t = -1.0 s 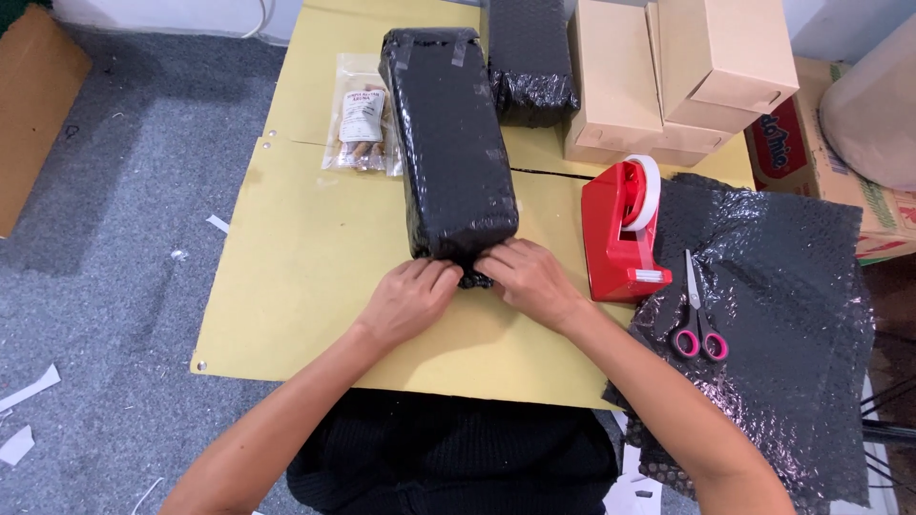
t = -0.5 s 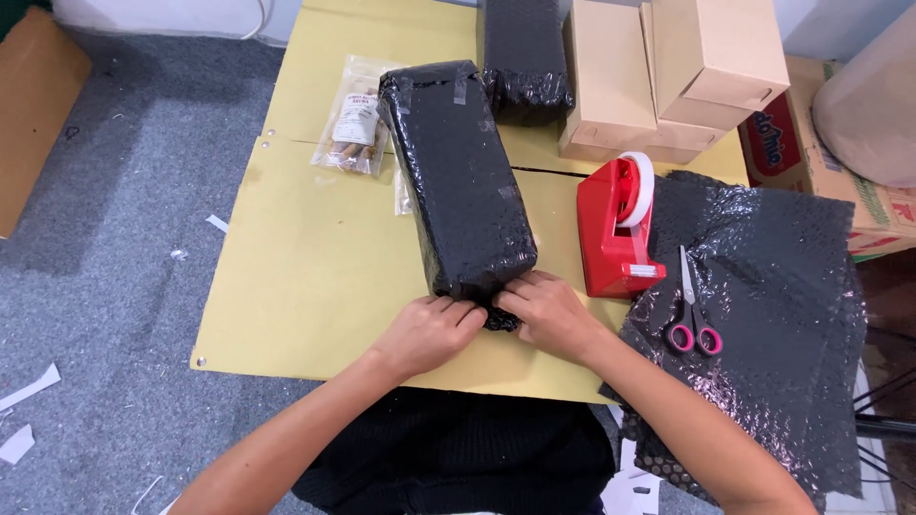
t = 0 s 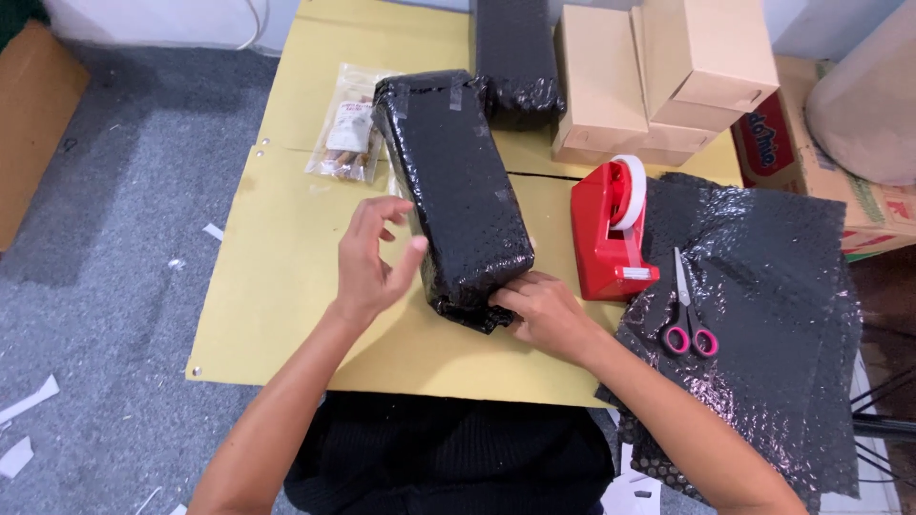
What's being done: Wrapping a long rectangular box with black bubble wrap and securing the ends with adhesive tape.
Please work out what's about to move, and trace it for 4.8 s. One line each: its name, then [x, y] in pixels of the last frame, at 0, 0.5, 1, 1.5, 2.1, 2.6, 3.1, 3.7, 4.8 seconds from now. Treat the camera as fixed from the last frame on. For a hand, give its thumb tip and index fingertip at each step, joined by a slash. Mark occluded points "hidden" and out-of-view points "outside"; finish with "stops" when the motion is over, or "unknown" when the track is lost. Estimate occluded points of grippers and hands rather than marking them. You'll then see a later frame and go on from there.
long box wrapped in black bubble wrap: [452, 193] [447, 175] [444, 175] [445, 175] [440, 170] [436, 160] [438, 155] [440, 155] [446, 152]
left hand: [425, 239]/[410, 212] [469, 274]/[470, 277] [463, 308]/[468, 278] [441, 290]/[437, 288] [439, 284]/[438, 286] [428, 270]/[428, 271] [445, 262]/[442, 244] [457, 263]/[455, 268] [448, 251]/[454, 259]
right hand: [511, 316]/[496, 303] [499, 294]/[486, 289] [485, 294]/[483, 299] [494, 283]/[484, 284] [480, 283]/[479, 274] [469, 265]/[484, 240] [469, 255]/[471, 234] [475, 248]/[473, 236] [630, 261]/[630, 255]

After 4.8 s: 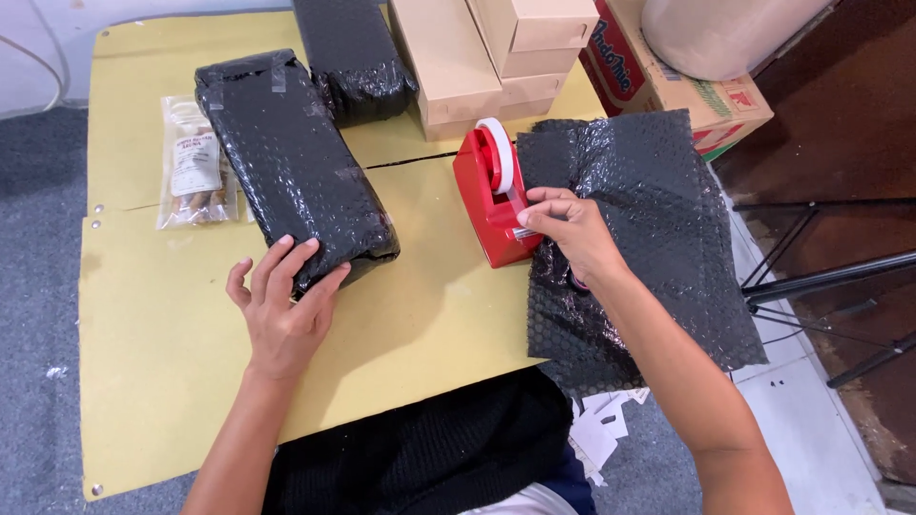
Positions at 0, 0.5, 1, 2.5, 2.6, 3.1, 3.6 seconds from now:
strip of clear adhesive tape: [517, 205] [529, 242] [540, 245] hidden hidden hidden hidden
right hand: [518, 223]/[518, 216] [531, 262]/[532, 252] [545, 261]/[544, 252] [370, 251]/[380, 260] [376, 248]/[382, 257] [379, 239]/[384, 251] [363, 237]/[383, 232]

